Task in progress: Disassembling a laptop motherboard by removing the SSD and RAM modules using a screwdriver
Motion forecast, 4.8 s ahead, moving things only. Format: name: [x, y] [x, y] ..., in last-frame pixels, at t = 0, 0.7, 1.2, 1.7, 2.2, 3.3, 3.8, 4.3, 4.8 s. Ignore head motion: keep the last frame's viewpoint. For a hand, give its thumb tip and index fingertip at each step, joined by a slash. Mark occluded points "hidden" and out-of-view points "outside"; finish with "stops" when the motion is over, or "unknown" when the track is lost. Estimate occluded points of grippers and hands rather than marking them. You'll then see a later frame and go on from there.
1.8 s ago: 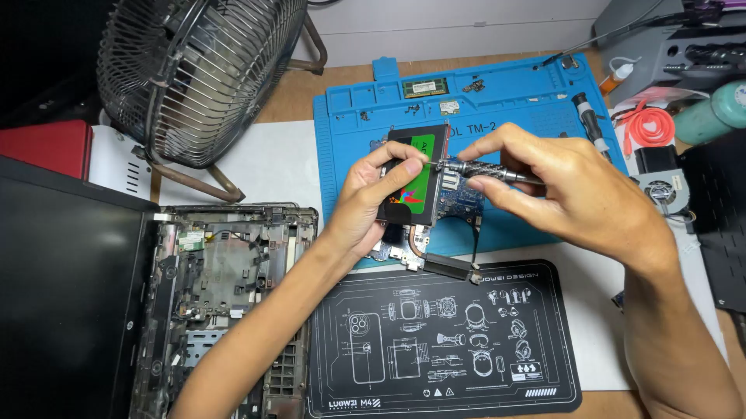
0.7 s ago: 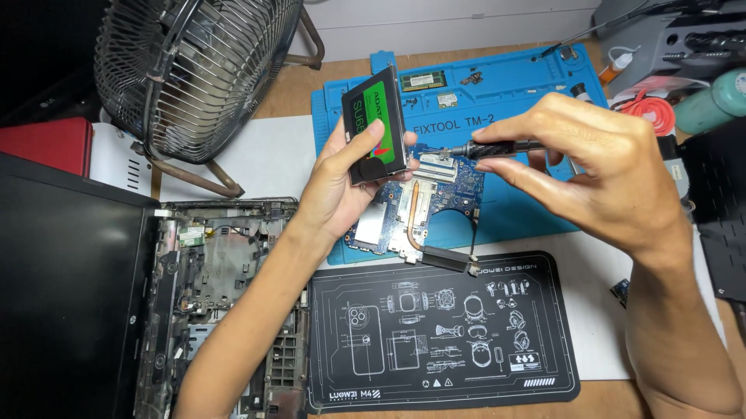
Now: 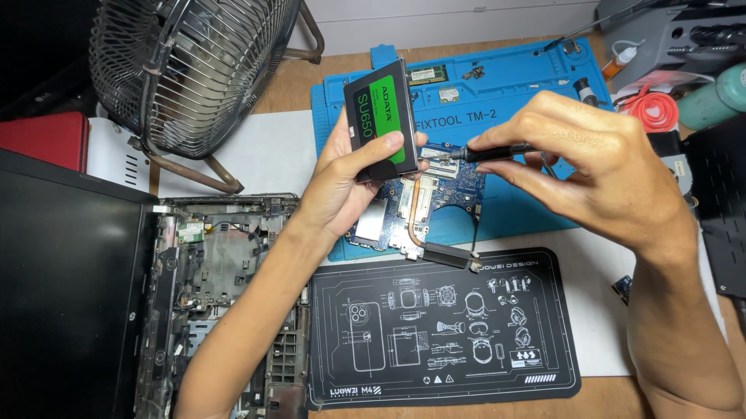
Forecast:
black ADATA SSD with green label: [380, 121] [381, 121] [382, 121] [379, 120] [378, 119] [374, 119] [435, 163] [363, 178] [308, 147]
precision screwdriver with spiral metal grip: [492, 152] [498, 157] [501, 157] [496, 158] [495, 158] [487, 154] [547, 90] [408, 102] [373, 104]
left hand: [401, 140]/[389, 98] [404, 141]/[385, 91] [406, 144]/[385, 87] [405, 141]/[383, 88] [403, 139]/[382, 88] [398, 134]/[380, 89] [431, 186]/[421, 164] [368, 160]/[370, 159] [297, 126]/[302, 112]
right hand: [481, 172]/[474, 147] [481, 161]/[509, 177] [487, 158]/[507, 174] [486, 174]/[491, 157] [481, 182]/[488, 154] [476, 175]/[478, 144] [533, 104]/[541, 84] [393, 112]/[401, 97] [364, 115]/[374, 96]

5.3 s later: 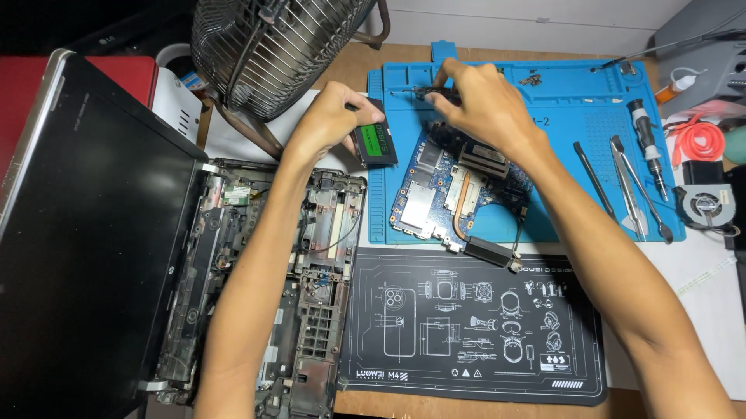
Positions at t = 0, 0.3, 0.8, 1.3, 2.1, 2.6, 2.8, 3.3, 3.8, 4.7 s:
black ADATA SSD with green label: [372, 133] [389, 127] [401, 127] [406, 124] [415, 135] [414, 140] [415, 140] [427, 132] [431, 141] [446, 156]
precision screwdriver with spiral metal grip: [438, 92] [467, 105] [469, 111] [473, 109] [476, 108] [477, 115] [477, 112] [529, 89] [564, 105] [573, 115]
left hand: [383, 114]/[383, 124] [402, 118]/[401, 109] [414, 115]/[410, 114] [416, 118]/[409, 118] [428, 124]/[421, 127] [428, 129]/[421, 135] [427, 130]/[423, 136] [437, 118]/[435, 120] [457, 122]/[455, 100] [476, 124]/[492, 118]
right hand: [431, 100]/[443, 88] [447, 110]/[455, 109] [449, 116]/[455, 111] [454, 118]/[459, 112] [462, 127]/[468, 109] [461, 125]/[468, 125] [463, 131]/[468, 110] [512, 95]/[515, 98] [551, 114]/[554, 103] [556, 131]/[567, 116]

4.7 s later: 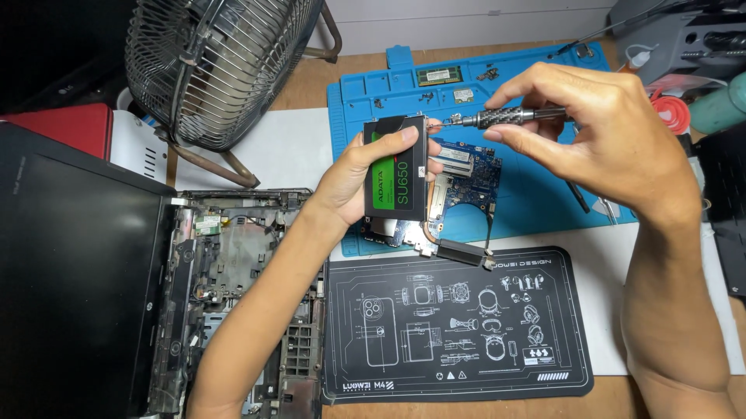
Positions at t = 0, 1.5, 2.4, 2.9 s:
right hand: [490, 134]/[499, 118] [483, 153]/[495, 120] [485, 136]/[496, 144] [492, 131]/[505, 140]

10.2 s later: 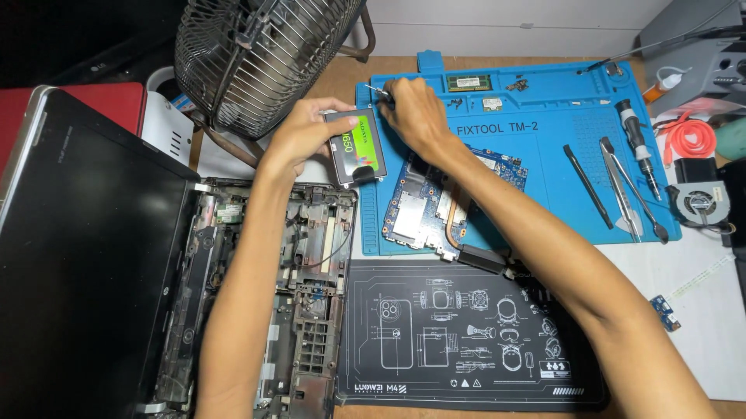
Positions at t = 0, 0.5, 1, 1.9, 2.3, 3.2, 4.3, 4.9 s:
black ADATA SSD with green label: [356, 147] [356, 147] [354, 149] [356, 155] [356, 155] [361, 157] [426, 168] [425, 184]
precision screwdriver with spiral metal grip: [387, 95] [383, 101] [383, 100] [398, 105] [401, 105] [398, 100] [487, 131] [504, 134]
left hand: [356, 121]/[355, 112] [351, 118]/[357, 108] [364, 121]/[373, 115] [367, 129]/[375, 124] [369, 130]/[377, 124] [374, 129]/[382, 124] [440, 134]/[444, 131] [448, 154]/[452, 150]
right hand: [383, 108]/[387, 104] [391, 109]/[384, 106] [381, 109]/[388, 105] [392, 108]/[384, 100] [402, 108]/[394, 103] [397, 109]/[407, 110] [453, 145]/[448, 134] [460, 154]/[470, 134]

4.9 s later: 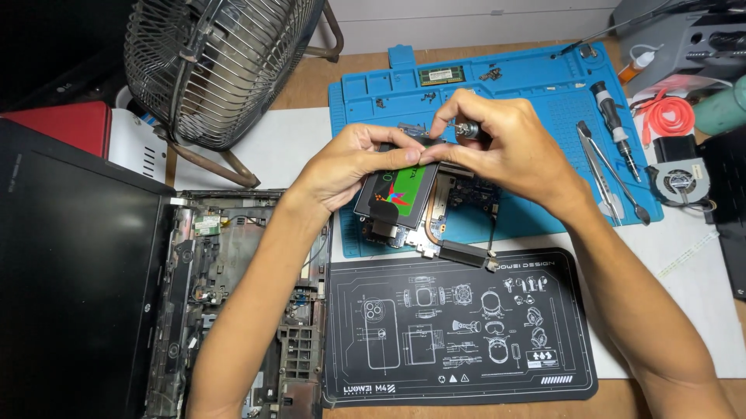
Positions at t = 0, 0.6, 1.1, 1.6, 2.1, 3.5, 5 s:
black ADATA SSD with green label: [397, 184] [389, 156] [396, 161] [396, 161] [398, 162] [378, 110] [384, 162]
precision screwdriver with spiral metal grip: [467, 129] [469, 125] [475, 141] [477, 139] [479, 141] [487, 146] [494, 133]
left hand: [417, 152]/[422, 147] [403, 124]/[410, 122] [408, 126]/[418, 127] [407, 125]/[417, 127] [411, 128]/[418, 130] [395, 120]/[391, 94] [404, 133]/[431, 126]
right hand: [426, 152]/[434, 131] [460, 143]/[438, 111] [454, 154]/[441, 133] [451, 153]/[440, 131] [449, 152]/[437, 131] [468, 166]/[474, 140] [470, 150]/[476, 127]

